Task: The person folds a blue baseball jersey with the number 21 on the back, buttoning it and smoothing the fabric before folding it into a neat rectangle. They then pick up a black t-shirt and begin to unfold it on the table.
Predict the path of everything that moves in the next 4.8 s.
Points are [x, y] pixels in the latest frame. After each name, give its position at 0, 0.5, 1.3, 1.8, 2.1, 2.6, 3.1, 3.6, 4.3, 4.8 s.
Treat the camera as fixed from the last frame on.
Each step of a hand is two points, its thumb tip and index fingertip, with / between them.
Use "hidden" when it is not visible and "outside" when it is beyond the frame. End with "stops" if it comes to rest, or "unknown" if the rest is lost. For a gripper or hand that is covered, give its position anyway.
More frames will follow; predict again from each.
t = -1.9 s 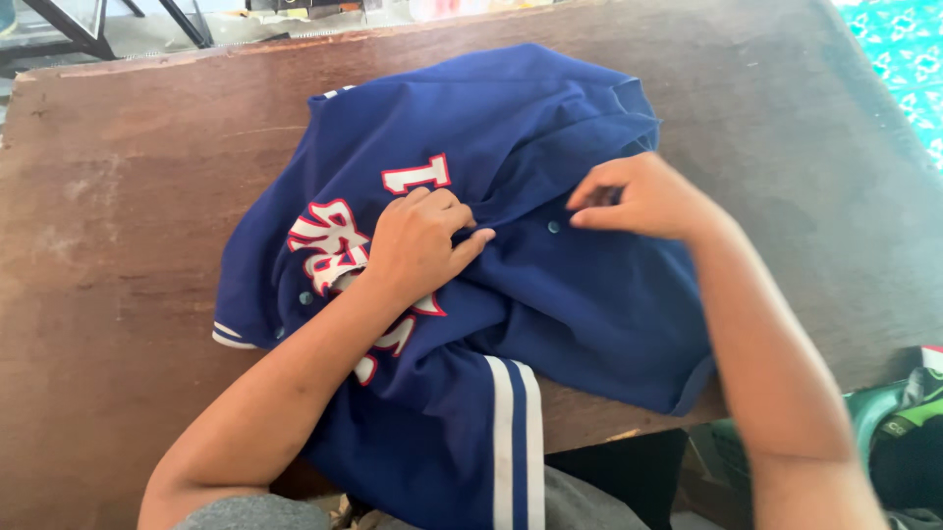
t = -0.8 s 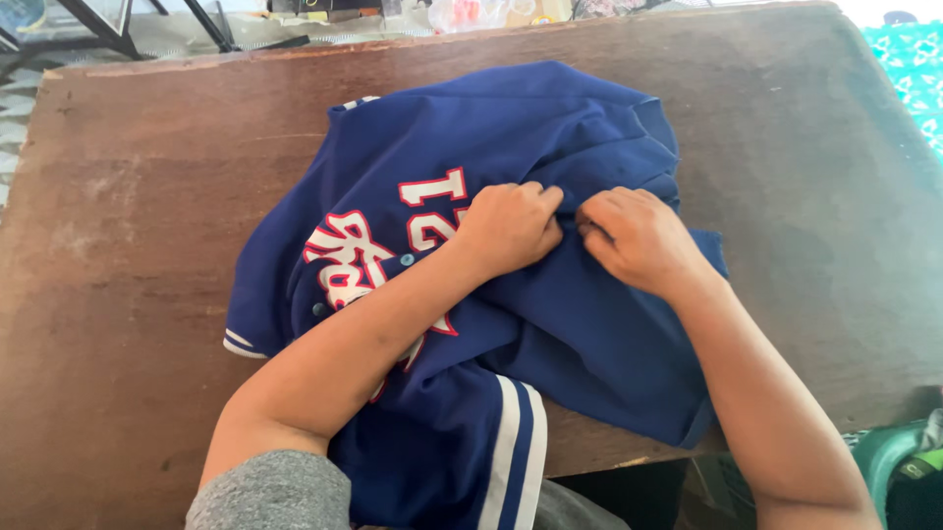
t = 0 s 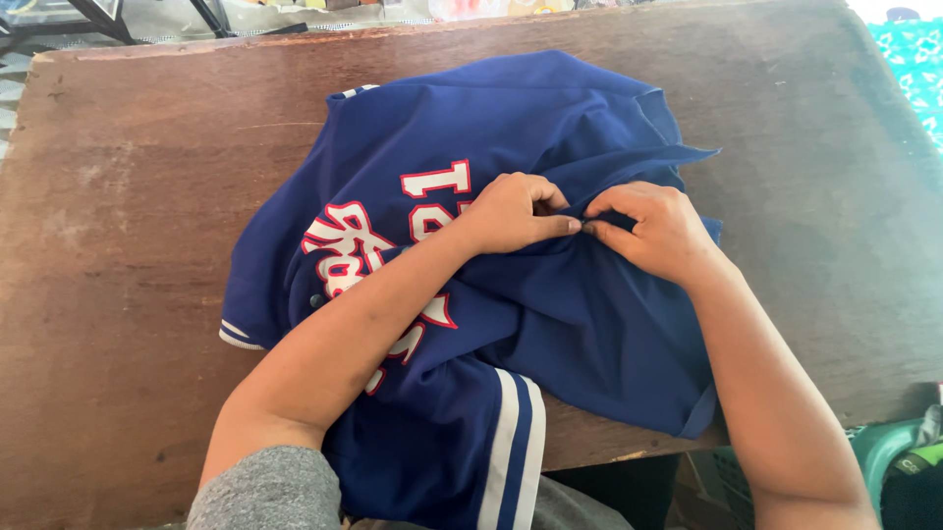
blue baseball jersey with number 21: [479, 268] [479, 268] [476, 260] [481, 256] [486, 253] [485, 253] [487, 251] [486, 251] [471, 275] [492, 281]
left hand: [573, 231]/[559, 215] [578, 235]/[573, 213] [561, 202]/[564, 186] [596, 195]/[610, 155] [625, 148]/[615, 144] [642, 165]/[631, 159] [644, 181]/[645, 163] [637, 175]/[641, 158] [534, 208]/[541, 182] [219, 285]/[247, 247]
right hand: [593, 228]/[594, 212] [593, 228]/[608, 213] [629, 227]/[624, 187] [635, 211]/[636, 188] [660, 205]/[654, 189] [660, 174]/[666, 159] [658, 177]/[690, 133] [648, 178]/[651, 156] [631, 182]/[620, 165] [443, 509]/[400, 444]

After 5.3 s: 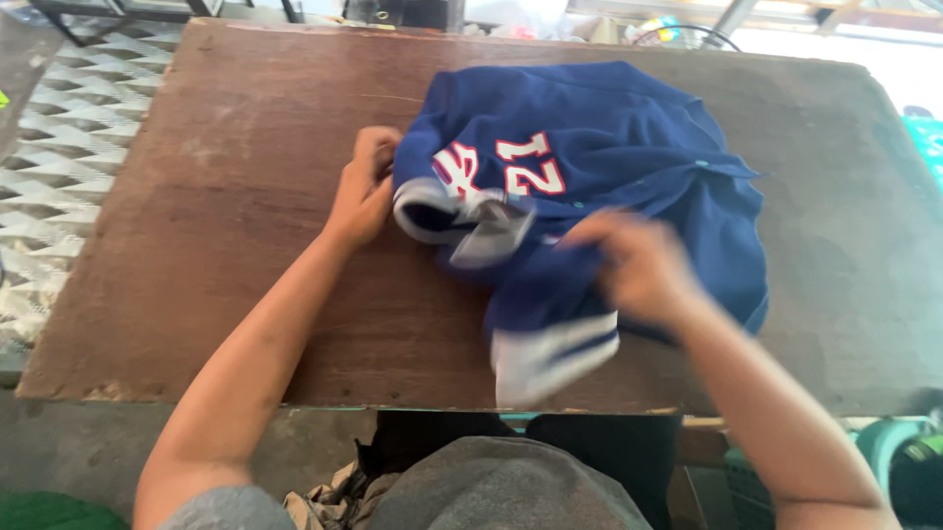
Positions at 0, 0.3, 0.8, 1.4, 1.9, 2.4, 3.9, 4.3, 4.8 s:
blue baseball jersey with number 21: [582, 199] [632, 186] [636, 186] [666, 156] [669, 159] [695, 146] [636, 226] stops
left hand: [413, 176]/[404, 139] [514, 164]/[515, 93] [495, 193]/[485, 133] [662, 96]/[643, 65] [658, 242]/[646, 179] [562, 26]/[582, 41] [483, 109]/[474, 125] [531, 62]/[557, 90] [584, 92]/[548, 78]
right hand: [609, 279]/[575, 251] [745, 201]/[724, 170] [700, 211]/[693, 216] [782, 220]/[787, 194] [760, 241]/[794, 254] [862, 218]/[849, 221] [742, 171]/[755, 134] [620, 139]/[646, 106] [627, 132]/[648, 97]

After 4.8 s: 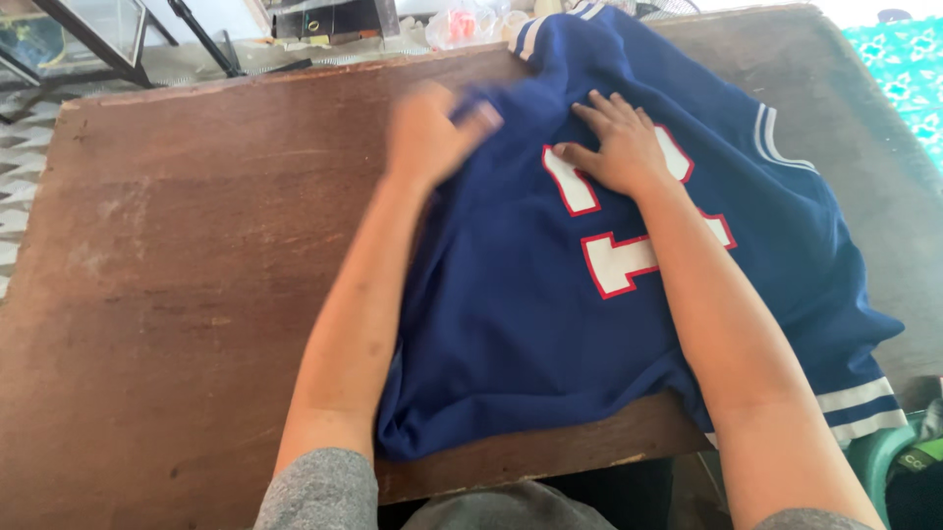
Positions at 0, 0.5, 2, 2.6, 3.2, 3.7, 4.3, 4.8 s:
blue baseball jersey with number 21: [597, 247] [589, 247] [577, 246] [583, 238] [584, 238] [581, 266] [566, 275] outside
left hand: [498, 121]/[455, 110] [411, 128]/[373, 99] [338, 122]/[300, 100] [330, 143]/[308, 127] [449, 191]/[424, 140] [466, 462]/[466, 398] [397, 430]/[400, 379] [204, 76]/[200, 25]
right hand: [562, 151]/[580, 103] [566, 143]/[593, 101] [505, 179]/[504, 164] [581, 133]/[623, 85] [555, 165]/[576, 106] [665, 221]/[698, 216] [877, 316]/[838, 309] [906, 15]/outside

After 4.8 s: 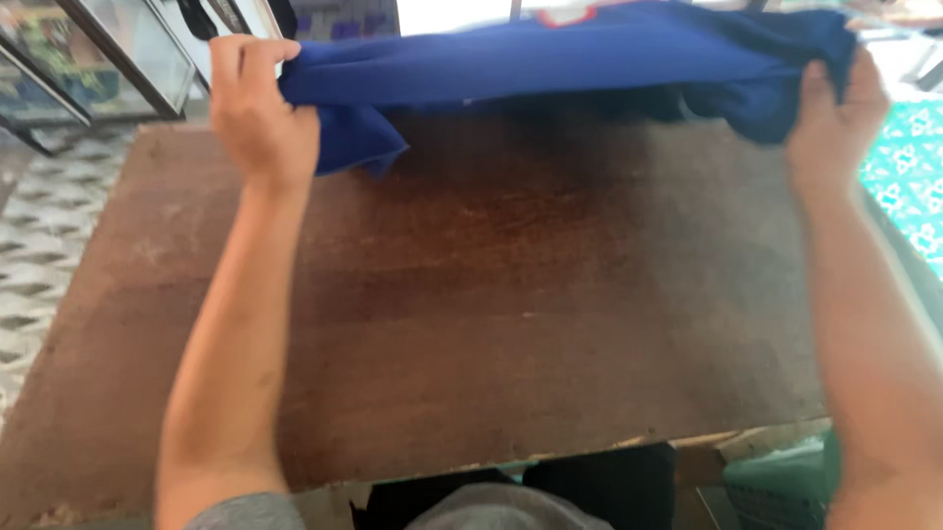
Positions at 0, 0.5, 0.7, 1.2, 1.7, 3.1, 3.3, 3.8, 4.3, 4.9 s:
blue baseball jersey with number 21: [560, 59] [538, 238] [536, 286] [511, 293] stops
left hand: [288, 105]/[297, 67] [306, 369]/[315, 344] [315, 418]/[307, 370] [336, 314]/[310, 265] [428, 200]/[402, 165] [433, 216]/[418, 181] [524, 303]/[533, 253] [352, 187]/[319, 161] [362, 197]/[348, 169] [446, 228]/[437, 192]
right hand: [806, 79]/[816, 53] [798, 319]/[826, 321] [795, 344]/[845, 278] [675, 301]/[695, 243] [578, 230]/[588, 185] [519, 192]/[529, 151] [522, 192]/[531, 150] stops

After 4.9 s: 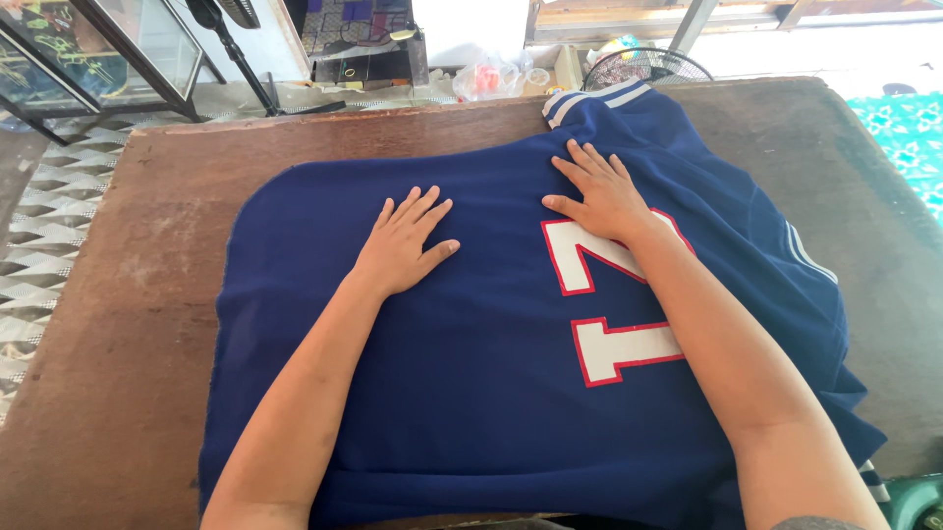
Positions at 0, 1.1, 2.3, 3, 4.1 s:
right hand: [545, 202]/[555, 158] [595, 220]/[604, 175] [572, 249]/[568, 200] [603, 220]/[606, 178] [614, 221]/[620, 177]

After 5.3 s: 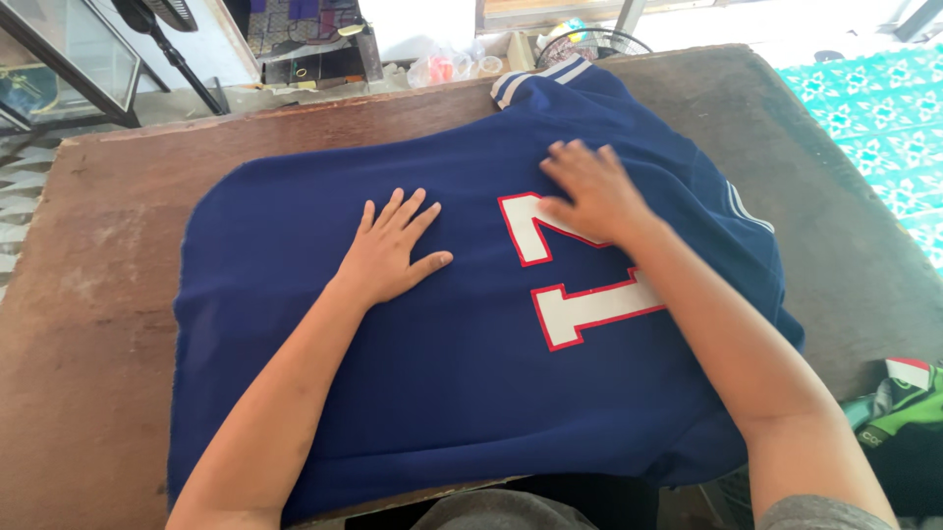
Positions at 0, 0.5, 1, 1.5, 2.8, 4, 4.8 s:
blue baseball jersey with number 21: [483, 294] [483, 294] [506, 281] [522, 273] [505, 274] [489, 281] [456, 254]
left hand: [447, 257]/[430, 201] [441, 254]/[425, 196] [556, 221]/[533, 180] [677, 175]/[641, 124] [668, 167]/[630, 119] [356, 496]/[345, 481] [290, 337]/[297, 304]
right hand: [544, 205]/[548, 160] [676, 188]/[676, 160] [778, 265]/[811, 242] [760, 269]/[795, 274] [678, 343]/[691, 274] [783, 407]/[781, 347] [701, 203]/[705, 187]

